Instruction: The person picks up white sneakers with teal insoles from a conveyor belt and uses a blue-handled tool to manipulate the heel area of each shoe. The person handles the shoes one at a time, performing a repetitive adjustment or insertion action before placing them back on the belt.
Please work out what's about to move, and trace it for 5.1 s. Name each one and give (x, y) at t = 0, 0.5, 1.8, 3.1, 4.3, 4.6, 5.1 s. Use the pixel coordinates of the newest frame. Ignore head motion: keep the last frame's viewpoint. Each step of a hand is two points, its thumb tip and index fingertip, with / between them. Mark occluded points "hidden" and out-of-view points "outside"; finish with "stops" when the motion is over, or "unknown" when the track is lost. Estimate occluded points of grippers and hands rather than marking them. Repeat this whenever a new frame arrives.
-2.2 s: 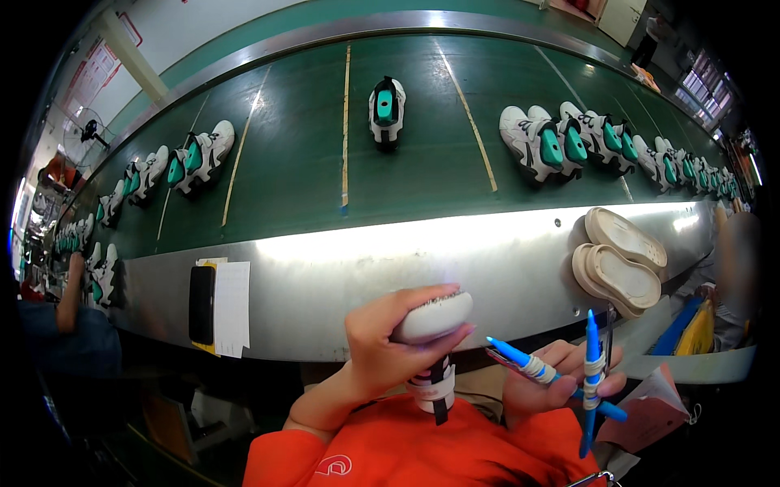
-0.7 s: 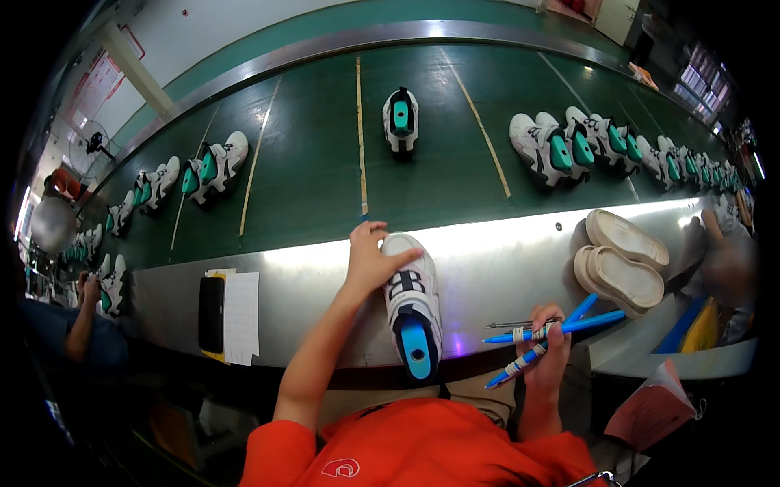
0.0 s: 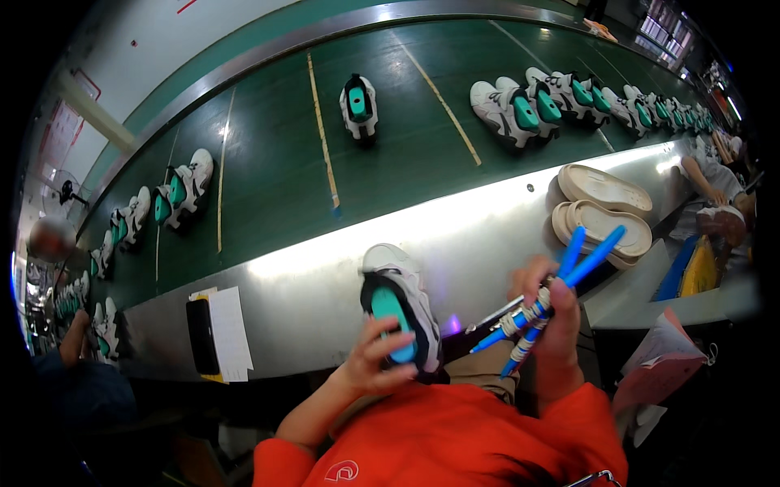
bunch of blue pens tied to metal dividers: (536, 313) (507, 361) (488, 372) (427, 371) (501, 288) (492, 281) (488, 281)
white sneaker with teal insert: (400, 310) (405, 314) (381, 321) (339, 305) (419, 132) stops
white sneaker with teal insert: (358, 108) (358, 108) (358, 108) (358, 108) (368, 102) (351, 115) (323, 278)
left hand: (418, 369)/(423, 371) (431, 369)/(405, 291) (409, 373)/(378, 295) (378, 352)/(333, 256) (393, 126)/(356, 104) (354, 139)/(336, 119) (338, 347)/(299, 294)
right hand: (562, 280)/(531, 300) (541, 368)/(513, 350) (522, 389)/(486, 362) (367, 404)/(383, 368) (516, 271)/(503, 281) (504, 264)/(491, 276) (506, 262)/(491, 272)

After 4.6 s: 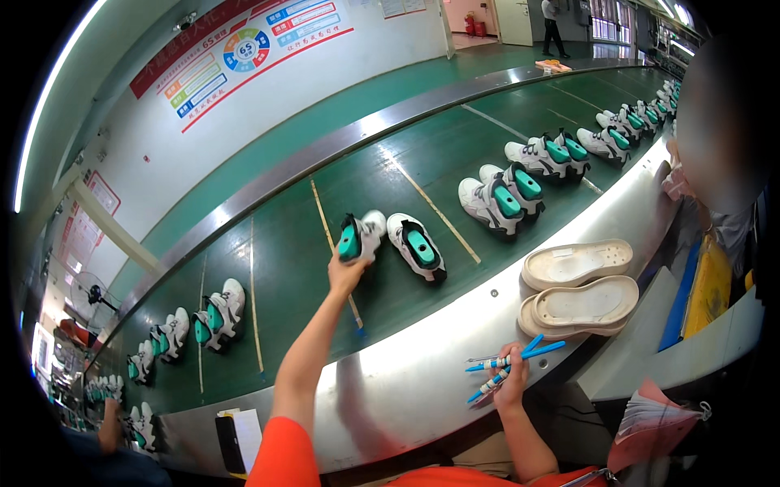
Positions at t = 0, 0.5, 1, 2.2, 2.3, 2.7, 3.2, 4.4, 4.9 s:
bunch of blue pens tied to metal dividers: (509, 364) (506, 365) (545, 352) outside outside outside outside (376, 482) outside
white sneaker with teal insert: (360, 239) (355, 391) (243, 446) (344, 453) (344, 449) (336, 449) (344, 448) (308, 454) (303, 451)
left hand: (366, 261)/(347, 244) (375, 444)/(336, 404) outside (364, 446)/(338, 423) (363, 442)/(335, 418) (351, 443)/(327, 418) (351, 438)/(324, 412) outside/(287, 446) (316, 483)/(269, 438)
right hand: (517, 347)/(508, 360) (519, 345)/(507, 356) (537, 343)/(545, 329) outside outside outside outside (378, 476)/(389, 467) outside/(313, 485)

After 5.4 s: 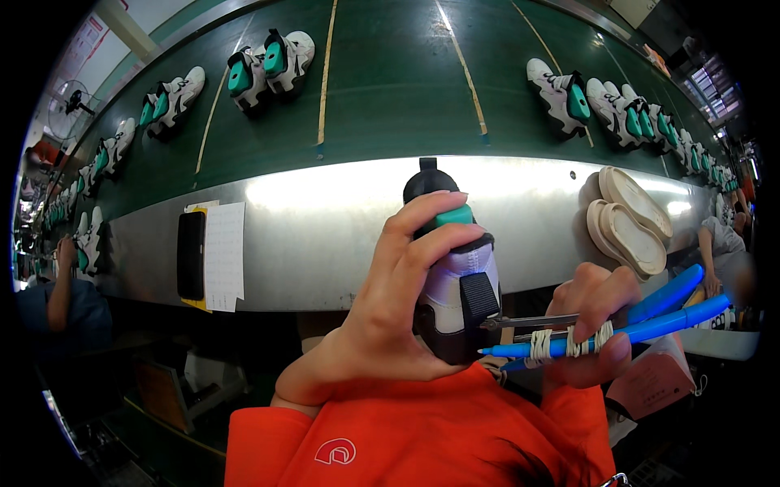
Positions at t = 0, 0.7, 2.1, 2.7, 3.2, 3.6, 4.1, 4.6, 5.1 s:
bunch of blue pens tied to metal dividers: (585, 341) (600, 292) (531, 257) (519, 249) (510, 251) (518, 253) (524, 266) (472, 353) (409, 349)
white sneaker with teal insert: (453, 270) (437, 239) (525, 96) stops
white sneaker with teal insert: (289, 61) (289, 61) (289, 61) (289, 59) (291, 188) (320, 211) (331, 216) (292, 280) (281, 275)
left hand: (478, 332)/(482, 229) (471, 303)/(449, 161) (494, 164)/(493, 105) (310, 76)/(278, 74) (302, 237)/(265, 192) (351, 281)/(302, 228) (345, 152)/(334, 143) (363, 265)/(346, 220) (357, 271)/(340, 221)
right hand: (620, 346)/(577, 329) (526, 360)/(539, 291) (548, 240)/(536, 251) (539, 231)/(525, 242) (535, 236)/(519, 240) (536, 236)/(523, 240) (516, 260)/(531, 242) (453, 365)/(503, 365) (385, 364)/(434, 373)

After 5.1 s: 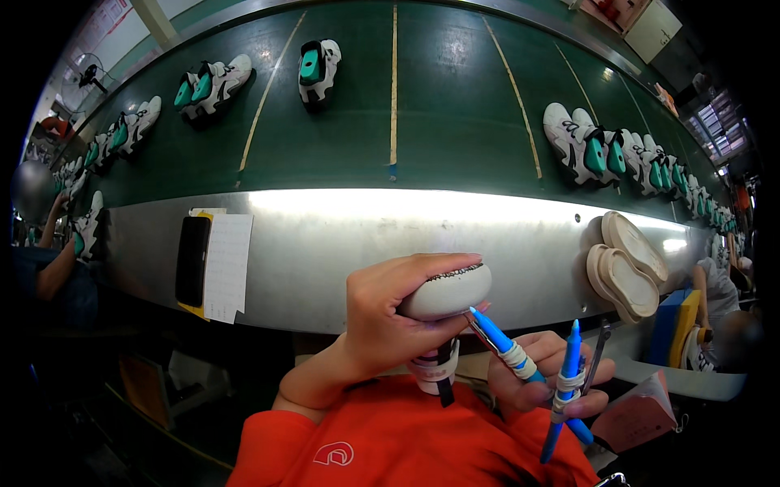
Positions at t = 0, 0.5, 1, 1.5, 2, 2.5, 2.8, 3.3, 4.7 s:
bunch of blue pens tied to metal dividers: (546, 375) (584, 360) (554, 333) (528, 332) (539, 378) (495, 406) (481, 403) (470, 412) (485, 293)
white sneaker with teal insert: (441, 317) (447, 317) (395, 254) (389, 291) (389, 318) (365, 317) (359, 313) (353, 313) (355, 235)
left hand: (472, 307)/(473, 260) (477, 316)/(484, 273) (399, 194)/(368, 175) (395, 367)/(410, 378) (408, 375)/(401, 301) (405, 374)/(394, 285) (399, 372)/(385, 284) (386, 374)/(371, 286) (359, 323)/(381, 319)
right hand: (533, 390)/(560, 392) (579, 395)/(607, 380) (582, 329)/(561, 322) (561, 299)/(533, 318) (584, 363)/(539, 363) (541, 417)/(495, 393) (517, 426)/(484, 392) (501, 431)/(462, 400) (504, 272)/(488, 285)

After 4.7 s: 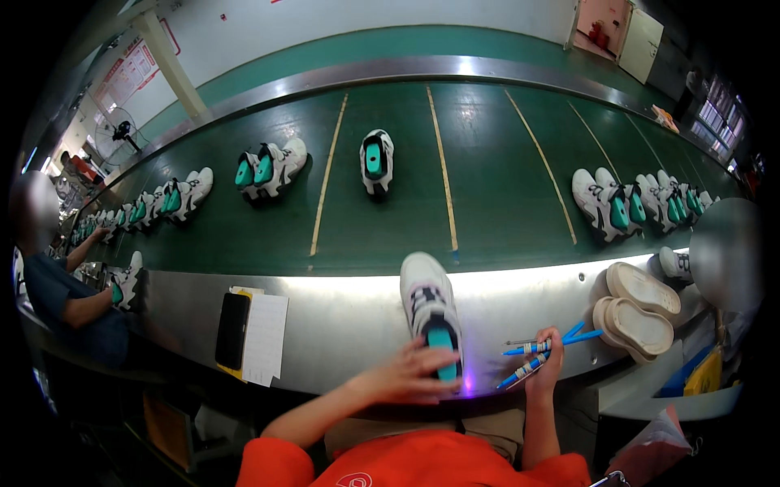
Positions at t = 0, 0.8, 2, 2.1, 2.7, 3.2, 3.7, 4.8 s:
bunch of blue pens tied to metal dividers: (542, 351) (534, 353) (528, 345) (531, 349) (467, 442) (459, 440) (518, 413) (465, 440)
white sneaker with teal insert: (430, 314) (424, 203) stops
white sneaker with teal insert: (377, 162) (376, 160) (391, 319) (396, 330) (396, 389) (395, 392) (376, 348) (348, 387)
left hand: (435, 390)/(459, 383) (389, 183)/(356, 158) (399, 269)/(385, 261) (409, 288)/(389, 269) (422, 385)/(403, 344) (419, 389)/(403, 350) (395, 315)/(373, 284) (374, 438)/(354, 364)
right hand: (557, 331)/(545, 343) (547, 335)/(533, 347) (517, 342)/(527, 330) (520, 348)/(533, 331) (433, 449)/(480, 467) (425, 444)/(470, 463) (513, 416)/(547, 402) (515, 449)/(476, 435)

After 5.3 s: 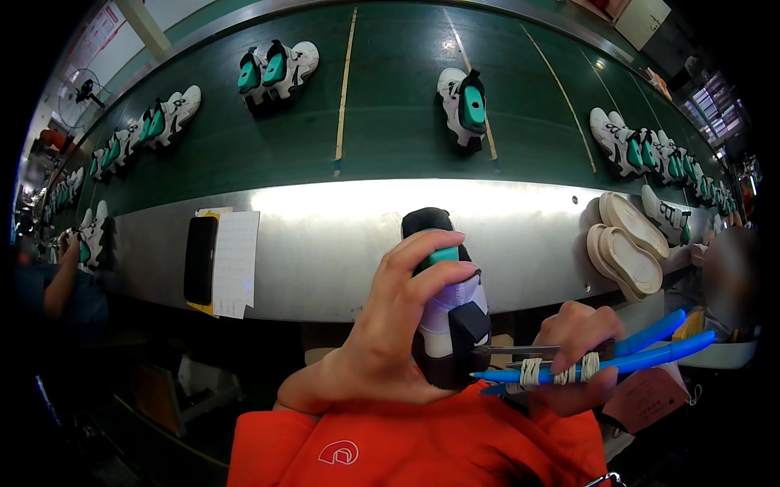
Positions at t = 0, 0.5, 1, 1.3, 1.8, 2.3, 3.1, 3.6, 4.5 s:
bunch of blue pens tied to metal dividers: (575, 368) (565, 371) (554, 377) (556, 337) (562, 282) (520, 272) (506, 277) (501, 272) (497, 260)
white sneaker with teal insert: (448, 302) (443, 303) (428, 303) (417, 285) (408, 286) (419, 214) (426, 108) stops
white sneaker with teal insert: (291, 68) (291, 68) (291, 68) (291, 68) (291, 68) (291, 68) (293, 71) (303, 116) (329, 210)
left hand: (472, 367)/(473, 267) (467, 372)/(468, 271) (451, 368)/(446, 267) (448, 340)/(426, 217) (435, 351)/(419, 247) (410, 300)/(439, 287) (309, 91)/(270, 87) (295, 143)/(279, 124) (298, 166)/(287, 153)
right hand: (609, 389)/(560, 355) (595, 394)/(551, 361) (564, 407)/(528, 369) (488, 384)/(495, 338) (601, 259)/(561, 268) (537, 252)/(521, 264) (527, 258)/(512, 270) (523, 255)/(508, 266) (486, 257)/(502, 241)

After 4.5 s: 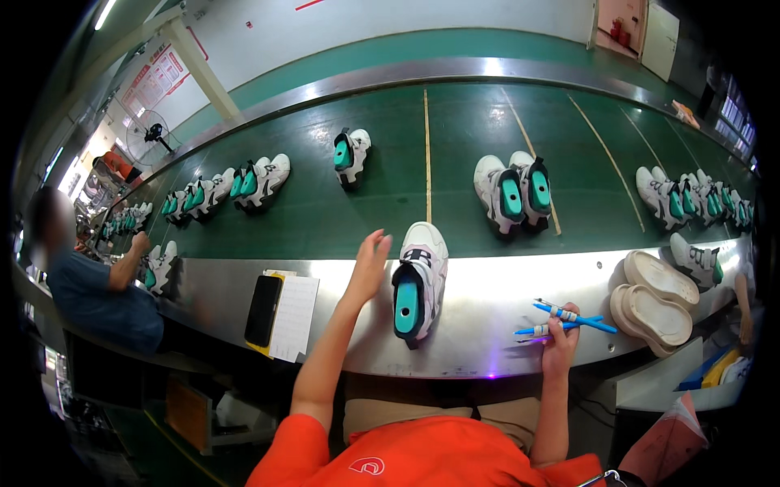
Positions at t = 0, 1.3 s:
bunch of blue pens tied to metal dividers: (561, 323) (530, 399)
white sneaker with teal insert: (418, 282) (445, 359)
left hand: (394, 243)/(380, 230) (466, 346)/(460, 312)
right hand: (552, 321)/(565, 306) (527, 401)/(553, 407)

